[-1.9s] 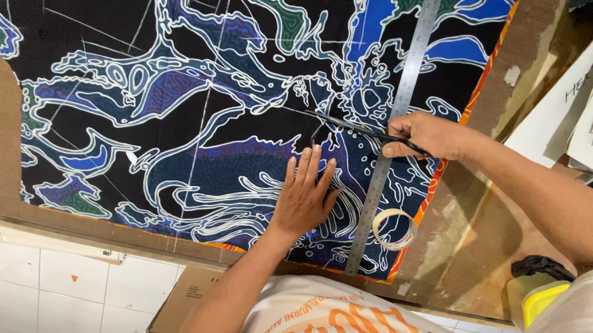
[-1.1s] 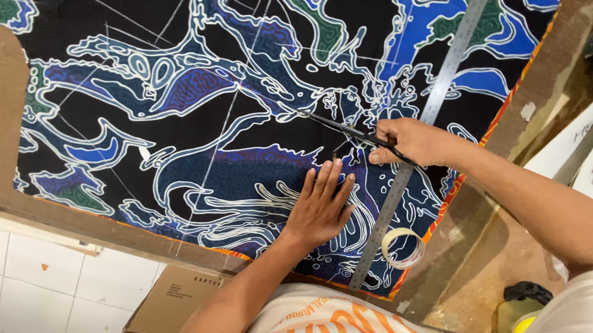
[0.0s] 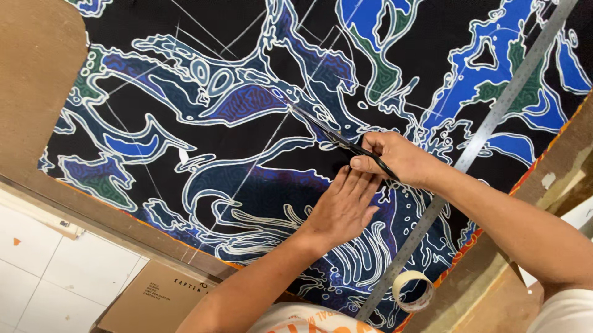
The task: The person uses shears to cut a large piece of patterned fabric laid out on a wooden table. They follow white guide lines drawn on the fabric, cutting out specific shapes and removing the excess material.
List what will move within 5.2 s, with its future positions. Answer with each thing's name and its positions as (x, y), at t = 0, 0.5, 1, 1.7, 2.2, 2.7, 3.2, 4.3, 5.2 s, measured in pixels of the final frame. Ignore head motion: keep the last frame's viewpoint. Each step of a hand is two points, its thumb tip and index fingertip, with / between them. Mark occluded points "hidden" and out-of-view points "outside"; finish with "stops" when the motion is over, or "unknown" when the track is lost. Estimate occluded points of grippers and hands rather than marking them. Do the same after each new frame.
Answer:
black tailor's shears: (350, 146) (319, 117) (315, 102) (289, 89) (280, 84) (275, 81) (260, 60) (269, 71) (249, 56)
left hand: (377, 210)/(378, 171) (382, 203)/(380, 165) (396, 209)/(397, 172) (403, 207)/(401, 171) (410, 207)/(406, 169) (417, 210)/(413, 172) (424, 211)/(422, 172) (279, 149)/(259, 118) (251, 176)/(233, 143)
right hand: (352, 161)/(371, 165) (322, 132)/(342, 138) (319, 115)/(342, 125) (295, 102)/(320, 115) (286, 94)/(312, 103) (278, 94)/(306, 100) (259, 75)/(291, 81) (273, 83)/(299, 84) (254, 72)/(279, 66)

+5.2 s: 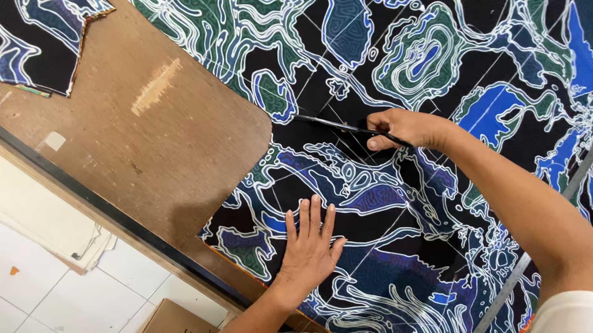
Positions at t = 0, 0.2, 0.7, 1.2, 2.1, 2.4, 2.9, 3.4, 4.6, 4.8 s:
black tailor's shears: (357, 130) (351, 127) (333, 128) (457, 245) outside outside outside (349, 324) (296, 311) (268, 308)
patterned fabric panel with orange edge: (338, 236) (338, 236) (338, 236) (338, 236) (339, 234) (311, 221) (309, 203) (299, 183) (360, 256) (370, 255)
left hand: (344, 240)/(330, 205) (341, 241)/(328, 206) (342, 242)/(329, 208) (343, 243)/(327, 208) (302, 237)/(303, 241) (294, 232)/(294, 235) (461, 311)/(459, 292) (247, 235)/(251, 223) (321, 214)/(342, 189) (324, 207)/(345, 188)
right hand: (365, 147)/(380, 142) (365, 150)/(384, 140) (341, 151)/(360, 138) (450, 280)/(452, 272) outside outside outside outside (277, 326)/(279, 331) (249, 322)/(246, 328)

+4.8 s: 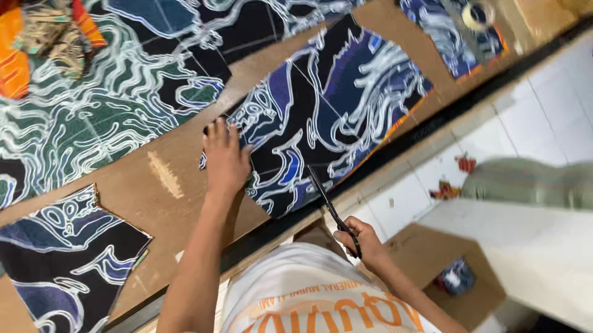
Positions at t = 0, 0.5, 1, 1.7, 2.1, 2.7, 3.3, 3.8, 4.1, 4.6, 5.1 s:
black tailor's shears: (335, 215) (310, 233) (275, 237) (264, 224) (263, 216) (254, 194) (250, 180) (247, 170) (245, 163) (246, 162) (304, 144)
patterned fabric panel with orange edge: (315, 111) (308, 103) (277, 122) stops
left hand: (248, 147)/(233, 125) (253, 192)/(256, 177) (243, 186)/(245, 174) (238, 185)/(244, 174) (238, 185)/(242, 175) (236, 190)/(243, 178) (243, 194)/(247, 177) (246, 193)/(247, 178) (248, 193)/(248, 178) (249, 194)/(250, 176) (278, 134)/(271, 117)
right hand: (336, 235)/(343, 238) (316, 257)/(323, 259) (277, 250)/(282, 264) (260, 237)/(269, 251) (257, 227)/(266, 239) (249, 208)/(262, 220) (247, 196)/(258, 208) (245, 184)/(257, 199) (242, 172)/(254, 188) (244, 171)/(252, 185) (307, 152)/(316, 167)

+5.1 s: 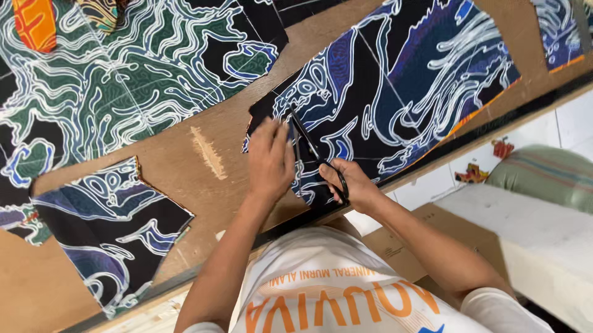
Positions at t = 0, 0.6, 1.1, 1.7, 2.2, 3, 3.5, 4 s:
black tailor's shears: (318, 155) (364, 123) (363, 122) (377, 134) (480, 129) (524, 43) (483, 48) hidden
patterned fabric panel with orange edge: (389, 97) (389, 97) (389, 97) (389, 97) (404, 113) (415, 113) (414, 124) (315, 144)
small patterned fabric offcut: hidden (293, 111) (302, 108) (382, 154) (524, 123) (550, 19) stops
left hand: (290, 145)/(284, 126) (330, 130)/(314, 106) (332, 131)/(314, 113) (373, 171)/(378, 164) (423, 130)/(428, 111) (419, 102)/(404, 88) (398, 78)/(390, 80) (253, 177)/(256, 188)
right hand: (322, 166)/(329, 181) (369, 136)/(382, 142) (374, 141)/(389, 142) (370, 168)/(375, 161) (489, 130)/(502, 121) (520, 76)/(538, 71) (503, 67)/(509, 60) unknown

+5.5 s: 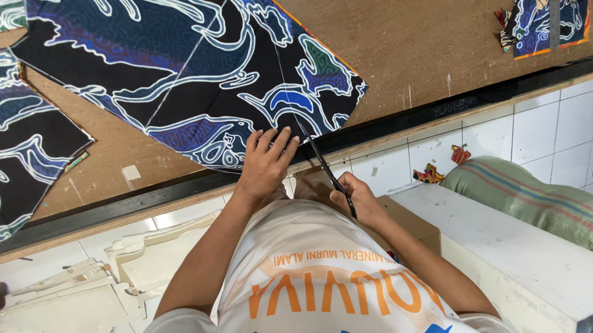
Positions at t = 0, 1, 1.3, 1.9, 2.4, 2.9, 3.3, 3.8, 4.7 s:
black tailor's shears: (329, 172) (322, 158) (314, 149) (306, 136) (306, 123) (308, 112) (311, 97) (319, 83) (325, 40)
patterned fabric panel with orange edge: (195, 74) (195, 74) (195, 74) (195, 74) (195, 74) (195, 74) (195, 74) (195, 74) (210, 40)
left hand: (286, 153)/(296, 137) (286, 152)/(298, 134) (286, 152)/(298, 133) (288, 150)/(299, 135) (292, 155)/(300, 138) (295, 158)/(304, 141) (296, 163)/(305, 142) (303, 158)/(310, 140) (313, 161)/(321, 141)
right hand: (332, 195)/(340, 194) (319, 175)/(329, 182) (312, 164)/(319, 173) (306, 148)/(311, 163) (308, 137)/(313, 154) (312, 123)/(318, 140) (312, 107)/(319, 126) (318, 91)/(330, 109) (330, 55)/(346, 71)

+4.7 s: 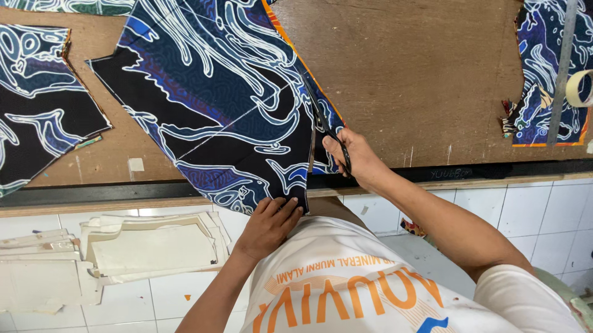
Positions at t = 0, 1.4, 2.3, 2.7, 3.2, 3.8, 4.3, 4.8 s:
black tailor's shears: (323, 124) (342, 102) (350, 95) (349, 92) (344, 88) (337, 86) (335, 84) (321, 75)
patterned fabric panel with orange edge: (222, 104) (235, 102) (238, 96) (247, 104) (251, 108) (252, 107) (265, 108) (265, 108)
left hand: (289, 223)/(300, 207) (304, 159)/(296, 145) (324, 115)/(291, 89) (336, 127)/(302, 101) (342, 132)/(309, 105) (344, 132)/(311, 105) (262, 70)/(231, 46) (267, 65)/(235, 39)
right hand: (325, 138)/(335, 153) (351, 118)/(363, 125) (358, 115)/(373, 115) (360, 117)/(377, 108) (353, 110)/(370, 100) (340, 103)/(355, 101) (334, 101)/(352, 97) (322, 93)/(343, 88)

